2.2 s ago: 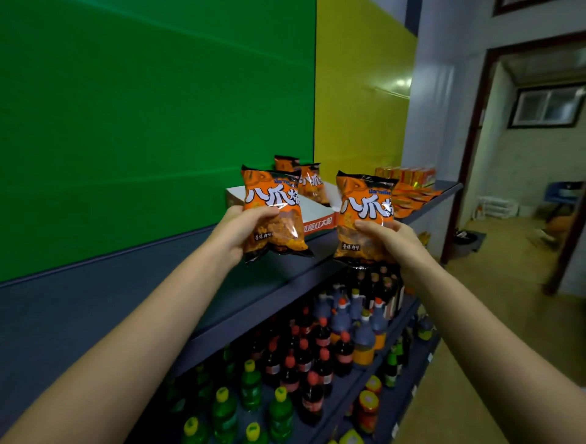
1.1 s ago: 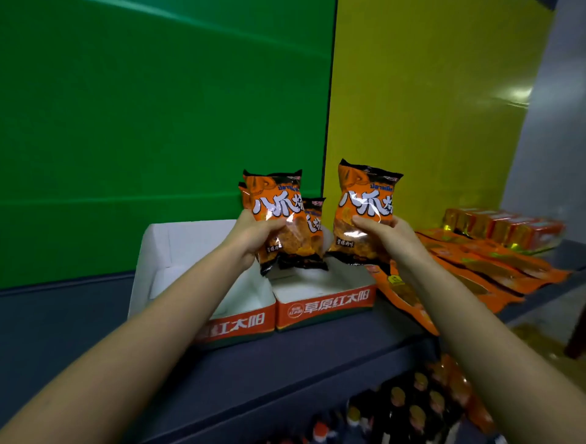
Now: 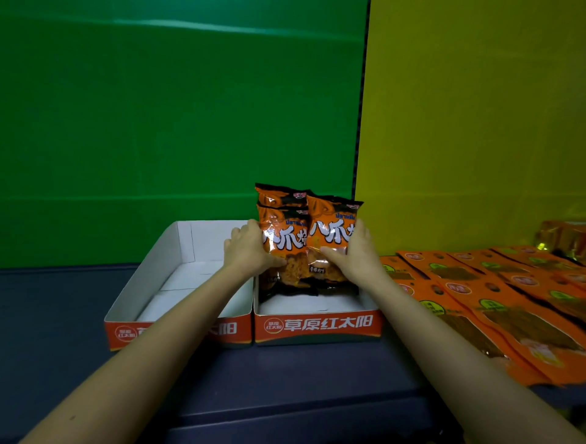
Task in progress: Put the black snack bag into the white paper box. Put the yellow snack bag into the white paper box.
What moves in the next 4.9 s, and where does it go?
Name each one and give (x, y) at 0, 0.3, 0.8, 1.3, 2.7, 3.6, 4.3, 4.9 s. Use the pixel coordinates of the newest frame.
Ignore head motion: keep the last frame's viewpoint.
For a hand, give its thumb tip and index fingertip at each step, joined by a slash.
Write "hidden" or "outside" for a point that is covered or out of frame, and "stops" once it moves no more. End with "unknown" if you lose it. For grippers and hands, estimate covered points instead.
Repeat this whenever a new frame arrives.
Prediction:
left hand: (287, 258)/(260, 228) (285, 256)/(259, 227) (164, 240)/(158, 235) outside outside outside outside outside
right hand: (318, 247)/(354, 217) (322, 250)/(355, 212) (201, 249)/(203, 229) outside outside outside outside outside

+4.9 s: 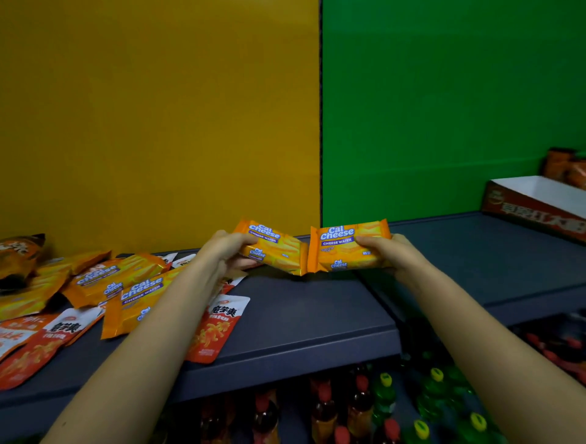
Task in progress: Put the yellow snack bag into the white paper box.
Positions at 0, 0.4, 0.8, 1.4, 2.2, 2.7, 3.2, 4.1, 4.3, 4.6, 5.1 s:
yellow Cal Cheese wafer pack: (349, 246) (475, 249) outside outside outside (578, 181) (543, 189) (527, 194) stops
yellow Cal Cheese wafer pack: (271, 247) (363, 235) (519, 239) outside (537, 180) (518, 191) (498, 197) hidden hidden hidden hidden
left hand: (258, 241)/(249, 240) (356, 233)/(348, 232) (517, 239)/(513, 240) outside (544, 179)/(539, 177) (525, 192)/(515, 183) (506, 180)/(498, 174) (497, 184)/(490, 179) (501, 186)/(490, 181) (500, 200)/(486, 199) (475, 246)/(456, 246)
right hand: (354, 238)/(361, 238) (484, 239)/(483, 242) outside outside outside outside/(584, 168) (559, 180)/(552, 175) (543, 183)/(534, 170) (550, 176)/(539, 166) (549, 187)/(531, 179) (509, 233)/(484, 223)

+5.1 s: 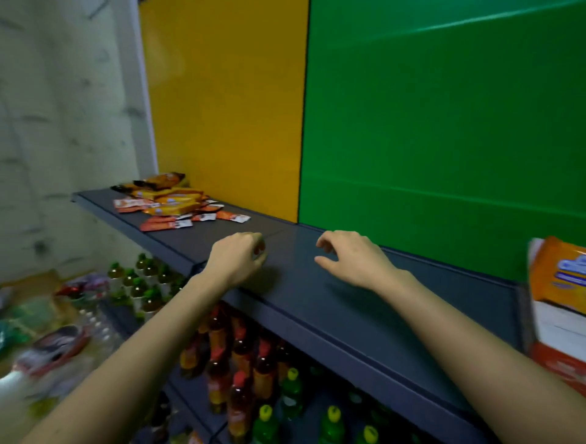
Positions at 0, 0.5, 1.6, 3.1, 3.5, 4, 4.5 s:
yellow Cal Cheese wafer pack: (172, 209) (172, 209) (164, 207) (203, 198) (203, 199) (220, 214) (286, 285)
yellow Cal Cheese wafer pack: (180, 198) (180, 198) (180, 198) (188, 199) (184, 189) (195, 180) (261, 212)
left hand: (268, 245)/(262, 240) (119, 233)/(116, 231) (146, 192)/(141, 198) (185, 196)/(184, 194) (182, 187)/(187, 186) (198, 179)/(197, 175) (264, 210)/(263, 204)
right hand: (312, 253)/(315, 240) (167, 237)/(177, 230) (162, 199)/(192, 207) (212, 195)/(214, 199) (212, 197)/(214, 202) (222, 209)/(236, 216) (292, 285)/(299, 291)

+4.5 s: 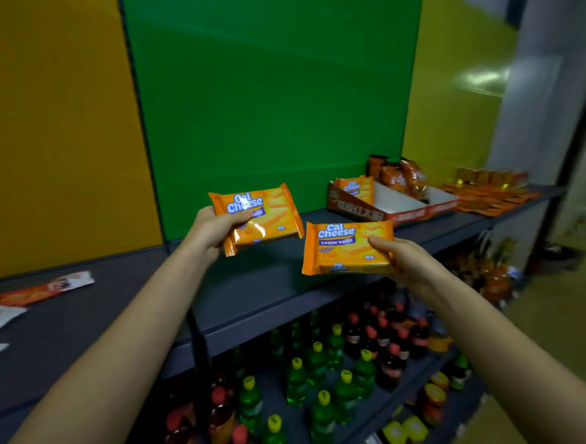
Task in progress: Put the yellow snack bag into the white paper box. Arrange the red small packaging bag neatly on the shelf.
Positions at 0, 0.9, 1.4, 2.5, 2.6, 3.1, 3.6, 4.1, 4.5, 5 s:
yellow Cal Cheese wafer pack: (349, 248) (441, 186) (415, 177) (366, 198) (365, 198) (366, 192) stops
yellow Cal Cheese wafer pack: (257, 217) (376, 178) (371, 183) (366, 182) (366, 182) hidden hidden hidden hidden hidden
left hand: (253, 215)/(247, 211) (370, 176)/(370, 172) (371, 182)/(368, 178) (336, 186)/(332, 182) (335, 187)/(330, 183) (319, 200)/(311, 197) (236, 265)/(218, 265) outside unknown
right hand: (365, 239)/(361, 244) (453, 180)/(450, 180) (426, 171)/(425, 168) (379, 194)/(377, 178) (378, 192)/(375, 178) (357, 186)/(347, 178) (281, 230)/(265, 226) (80, 336)/(51, 335) outside outside

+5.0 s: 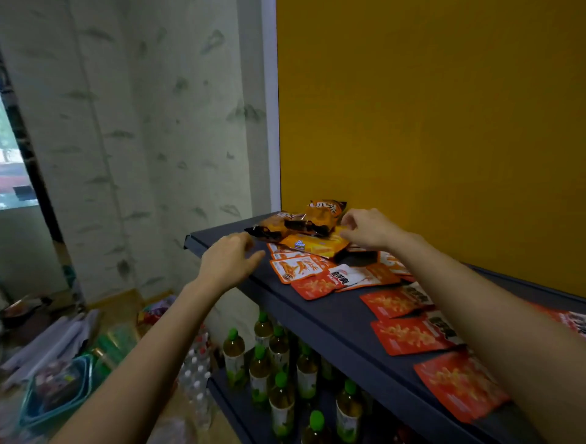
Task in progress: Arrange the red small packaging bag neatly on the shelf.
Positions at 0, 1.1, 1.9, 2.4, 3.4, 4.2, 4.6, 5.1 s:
orange and black snack bag: (320, 216) (319, 215) (503, 210) hidden hidden hidden hidden hidden
orange and black snack bag: (274, 225) (280, 225) (376, 190) outside hidden hidden hidden hidden
left hand: (262, 246)/(251, 242) (283, 223)/(282, 227) (388, 200)/(381, 191) unknown
right hand: (337, 231)/(342, 224) (296, 210)/(334, 216) (464, 217)/(485, 230) unknown

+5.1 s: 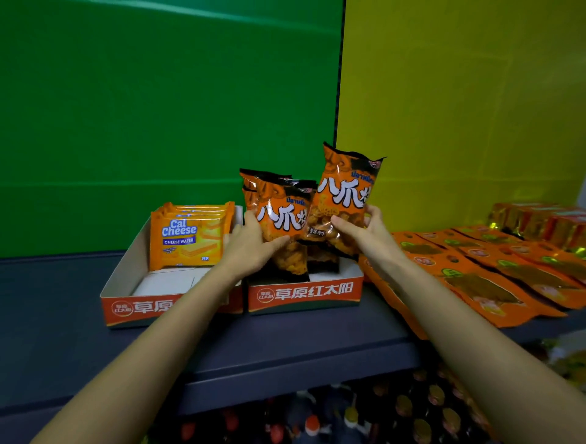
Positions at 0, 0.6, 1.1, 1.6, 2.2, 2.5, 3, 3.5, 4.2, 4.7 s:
orange and black snack bag: (342, 199) (323, 233) (314, 233) (314, 233) hidden hidden hidden hidden hidden hidden
orange and black snack bag: (284, 226) (273, 234) (270, 238) (270, 238) hidden hidden hidden hidden hidden hidden
left hand: (290, 232)/(259, 209) (282, 256)/(244, 220) (241, 236)/(223, 219) outside unknown
right hand: (331, 217)/(361, 200) (314, 253)/(338, 227) (288, 228)/(295, 201) outside outside unknown

